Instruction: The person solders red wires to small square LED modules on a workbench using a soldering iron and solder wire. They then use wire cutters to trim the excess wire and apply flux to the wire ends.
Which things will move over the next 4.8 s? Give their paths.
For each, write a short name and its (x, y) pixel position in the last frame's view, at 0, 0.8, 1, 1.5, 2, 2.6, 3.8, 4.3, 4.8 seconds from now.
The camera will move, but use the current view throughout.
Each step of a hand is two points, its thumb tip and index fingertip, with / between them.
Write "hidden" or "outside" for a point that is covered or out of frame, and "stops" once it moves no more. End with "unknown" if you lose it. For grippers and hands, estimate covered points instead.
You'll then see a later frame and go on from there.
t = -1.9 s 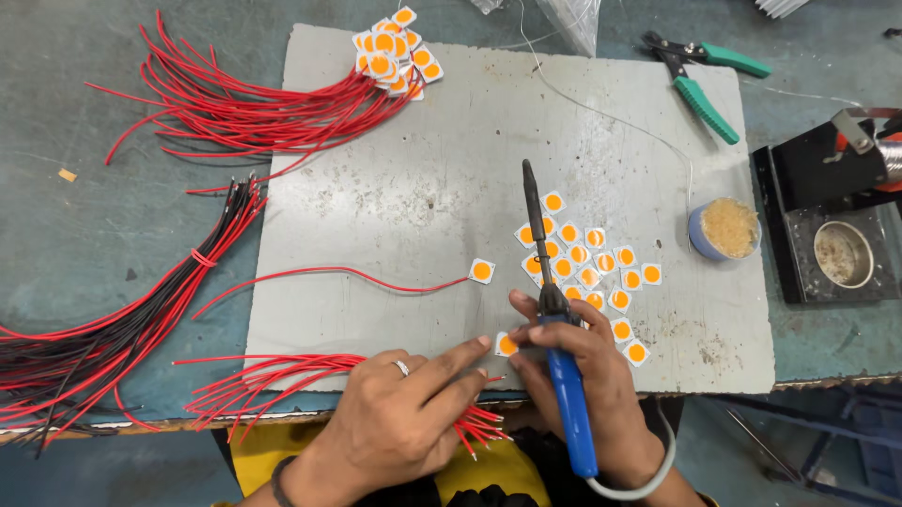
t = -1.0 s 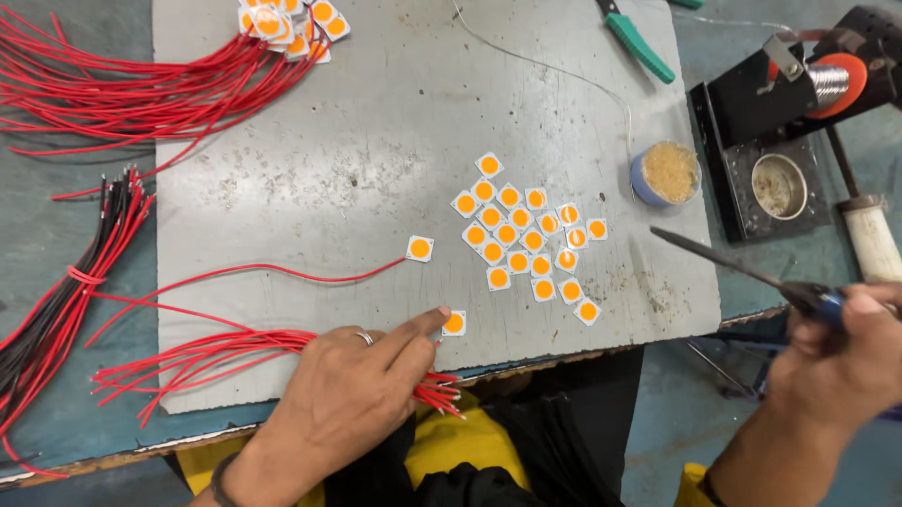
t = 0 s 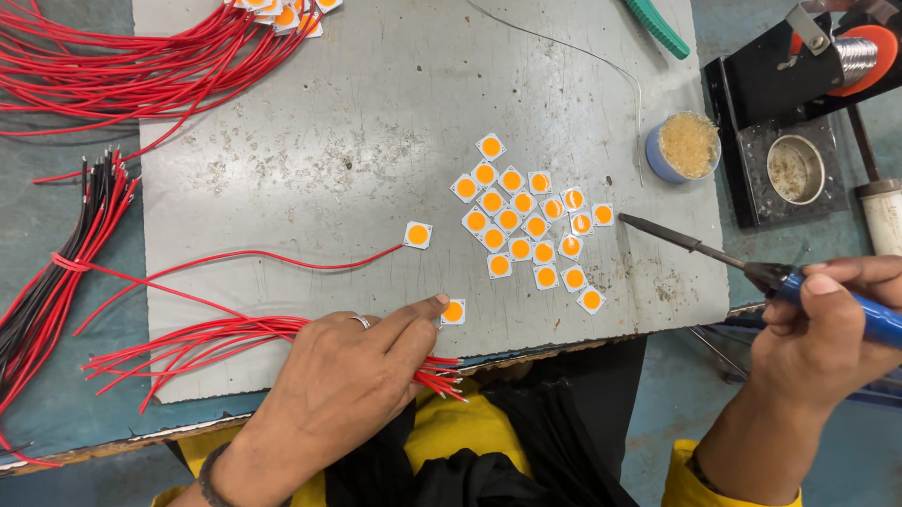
blue soldering iron: (775, 280) (811, 343) (821, 364) (880, 328) (839, 314) (675, 346) (613, 355) (599, 361) (795, 279)
square orange and white LED module: (452, 311) (453, 312) (446, 313) (439, 316) (442, 314) (427, 317) (427, 315) (429, 314) (452, 311)
left hand: (407, 372)/(424, 323) (394, 376)/(415, 315) (399, 334)/(387, 335) (413, 328)/(400, 339) (423, 323)/(430, 309) (420, 353)/(413, 345) (426, 354)/(419, 343) (422, 357)/(416, 346) (408, 349)/(412, 341)
right hand: (829, 291)/(826, 286) (843, 342)/(840, 335) (826, 362)/(830, 352) outside/(900, 313) (889, 300)/(866, 310) (723, 363)/(709, 351) (628, 357)/(633, 344) (613, 364)/(617, 353) (838, 264)/(829, 276)

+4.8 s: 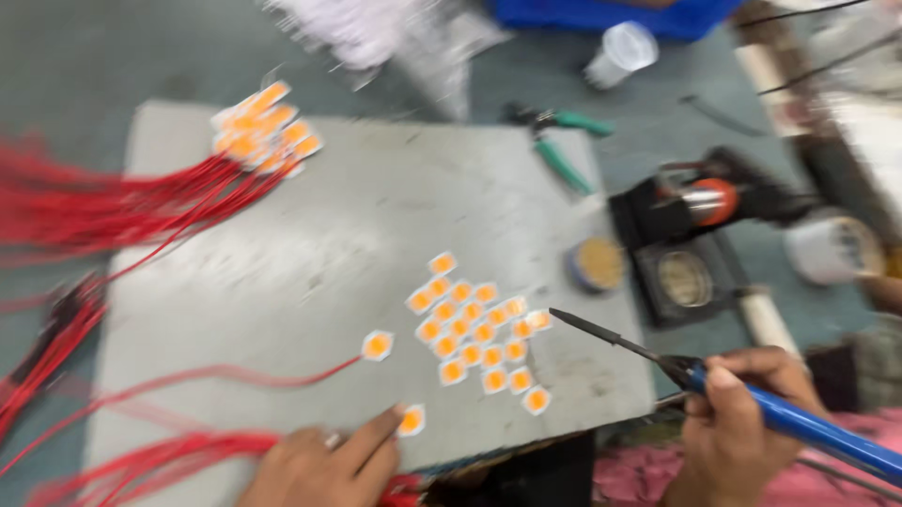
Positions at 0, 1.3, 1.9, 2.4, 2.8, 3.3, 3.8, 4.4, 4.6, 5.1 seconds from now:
blue soldering iron: (695, 376) (687, 343) (598, 355) (496, 358) (468, 358) (440, 368) (555, 387) (607, 431) (598, 432) (626, 458)
bunch of loose red wires: (225, 448) (237, 432) (188, 471) (227, 461) (237, 456) (235, 462) (242, 473) (260, 491) (258, 476) (266, 482)
square orange and white LED module: (410, 420) (400, 422) (362, 320) (376, 339) stops
square orange and white LED module: hidden hidden (436, 390) (436, 390) (414, 405) (389, 421) (390, 425) (402, 436) (409, 453) (414, 453)
left hand: (365, 461)/(369, 451) (361, 432)/(352, 444) (335, 406)/(335, 377) (379, 488)/(384, 447) (383, 495)/(379, 463) (369, 485)/(375, 454) (386, 482)/(371, 480) (402, 476)/(393, 466) (401, 494)/(390, 487) (406, 495)/(390, 499)
right hand: (722, 364)/(718, 373) (705, 332)/(705, 335) (633, 401)/(615, 339) (471, 402)/(478, 376) (441, 403)/(451, 371) (424, 416)/(421, 391) (572, 459)/(577, 388) (653, 431)/(646, 421) (643, 436)/(636, 430) (657, 459)/(651, 440)

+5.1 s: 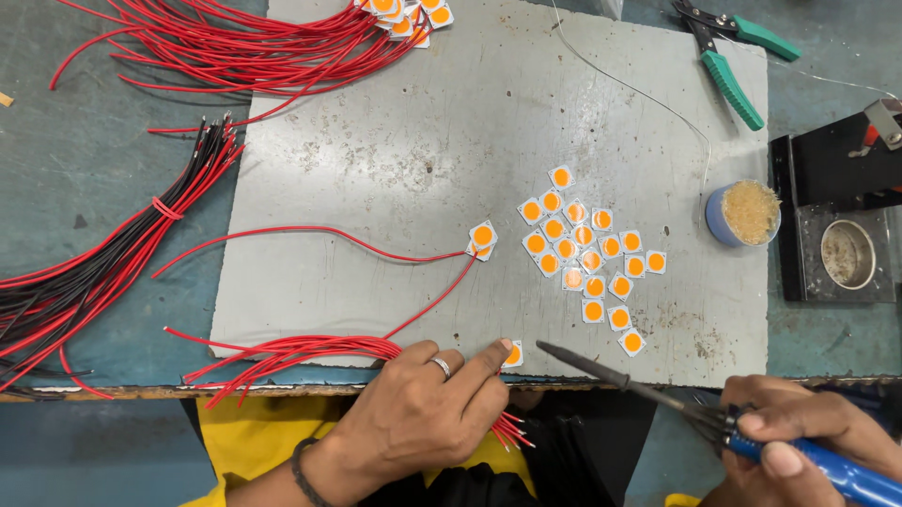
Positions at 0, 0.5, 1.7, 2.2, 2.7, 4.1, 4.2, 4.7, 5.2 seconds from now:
blue soldering iron: (719, 425) (678, 435) (732, 424) (662, 421) (642, 416) (716, 377) (725, 361) (694, 391) (689, 307)
bunch of loose red wires: (359, 346) (357, 354) (352, 353) (335, 318) (341, 319) (306, 320) (289, 329) (289, 332) (301, 328)
square orange and white LED module: (512, 353) (513, 352) (510, 353) (487, 344) (487, 342) (469, 295) (480, 245) (480, 243) (511, 267)
left hand: (485, 394)/(469, 393) (489, 388)/(463, 401) (477, 397)/(470, 390) (452, 376)/(449, 366) (455, 377)/(450, 368) (440, 353)/(443, 326) (425, 319)/(427, 280) (429, 298)/(427, 270) (442, 316)/(459, 284)
right hand: (759, 435)/(756, 414) (701, 440)/(695, 422) (782, 435)/(767, 420) (690, 427)/(687, 411) (665, 427)/(660, 407) (762, 382)/(751, 361) (774, 362)/(752, 339) (729, 396)/(716, 390) (730, 361)/(722, 309)

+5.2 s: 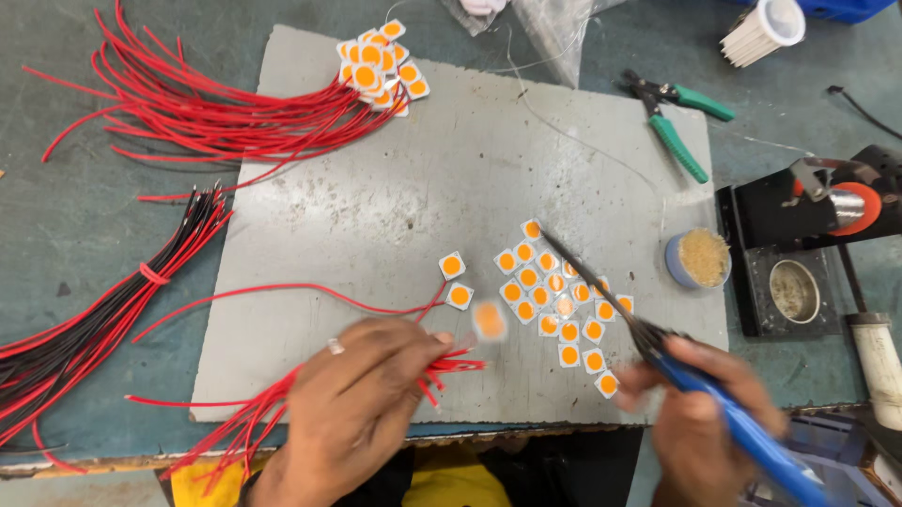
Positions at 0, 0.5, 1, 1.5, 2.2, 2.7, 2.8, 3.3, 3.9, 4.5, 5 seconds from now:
blue soldering iron: (655, 349) (580, 307) (545, 307) (569, 340) (663, 448) (629, 441) (627, 441) (626, 442) (675, 425) (577, 338) (592, 321)
bunch of loose red wires: (289, 390) (245, 359) (310, 353) (335, 361) (335, 362) (335, 364) (335, 364) (335, 364) (337, 365) (326, 366) (327, 374)
square orange and white LED module: (451, 265) (412, 270) (455, 311) stops
square orange and white LED module: (489, 320) (395, 280) (422, 257) (451, 284) stops
square orange and white LED module: hidden (514, 335) (506, 342) (490, 364) (490, 364) (490, 363) (491, 363) (491, 364) (490, 364) (482, 287) (482, 287)
left hand: (426, 369)/(441, 339) (339, 292)/(335, 261) (436, 377)/(458, 341) (450, 422)/(453, 388) (450, 413)/(448, 397) (453, 410)/(456, 388) (452, 408)/(455, 387) (452, 408)/(453, 388) (448, 412)/(448, 391) (461, 370)/(464, 340) (450, 404)/(472, 370)
right hand: (696, 400)/(685, 350) (552, 348)/(569, 318) (513, 355)/(534, 316) (519, 386)/(555, 352) (699, 457)/(696, 443) (653, 456)/(651, 436) (647, 460)/(647, 442) (650, 456)/(647, 441) (709, 431)/(702, 409) (550, 371)/(563, 341) (544, 369)/(576, 340)

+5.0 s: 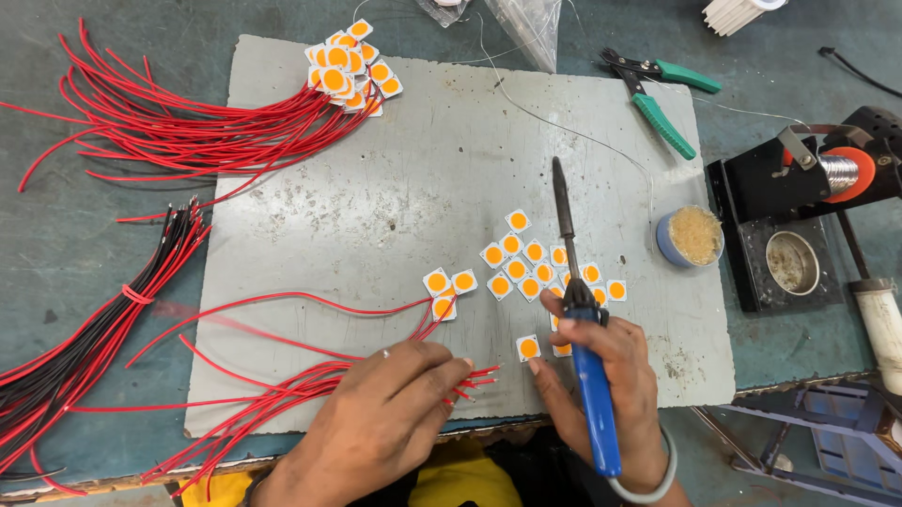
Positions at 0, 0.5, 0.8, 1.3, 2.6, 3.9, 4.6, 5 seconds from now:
blue soldering iron: (581, 310) (568, 316) (557, 322) (525, 326) (625, 432) (644, 342) (590, 309) (546, 314)
bunch of loose red wires: (317, 382) (325, 383) (324, 382) (320, 375) (315, 365) (318, 367) (283, 387) (301, 388)
square orange and white LED module: (528, 348) (525, 348) (513, 359) (486, 364) (488, 360) (488, 363) (467, 289) (467, 289)
left hand: (444, 403)/(462, 367) (460, 429)/(461, 390) (458, 425)/(464, 389) (460, 419)/(455, 388) (451, 396)/(456, 375) (448, 399)/(454, 380) (422, 336)/(419, 308) (444, 382)/(456, 346)
right hand: (537, 360)/(565, 330) (530, 362)/(551, 329) (519, 377)/(543, 341) (500, 373)/(509, 346) (654, 433)/(646, 421) (692, 352)/(679, 317) (566, 356)/(573, 325) (530, 356)/(531, 338)

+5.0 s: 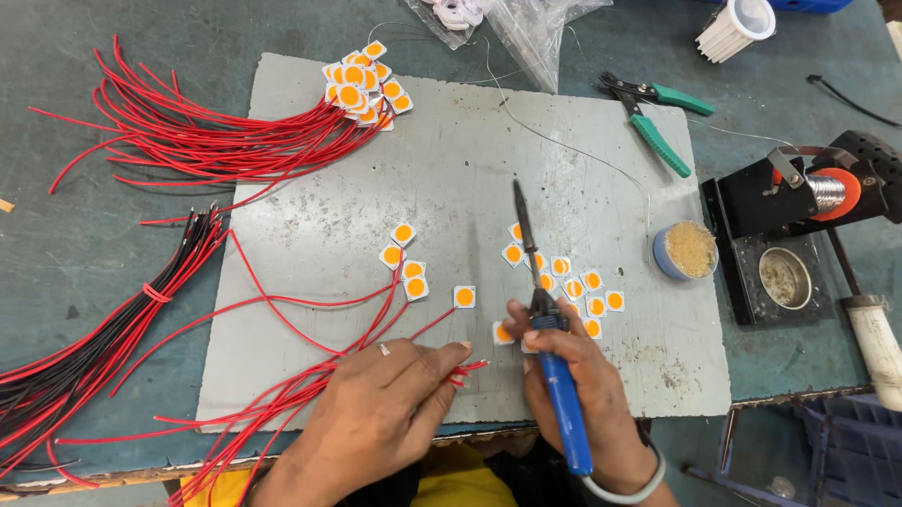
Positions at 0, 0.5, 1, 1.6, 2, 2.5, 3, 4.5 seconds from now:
blue soldering iron: (547, 321) (573, 333) (660, 346) (638, 418) (625, 414) (647, 417) (621, 416) (650, 415)
bunch of loose red wires: (310, 386) (314, 384) (330, 392) stops
square orange and white LED module: (503, 332) (490, 356) stops
left hand: (447, 385)/(460, 349) (456, 417)/(456, 382) (468, 408)/(460, 399) (456, 410)/(454, 395) (456, 409)/(452, 395) (455, 407)/(455, 392) stops
right hand: (531, 363)/(532, 343) (543, 377)/(563, 355) (651, 405)/(665, 368) (674, 432)/(670, 412) (655, 427)/(648, 414) (663, 427)/(663, 415) (642, 427)/(639, 417) (687, 431)/(682, 419)

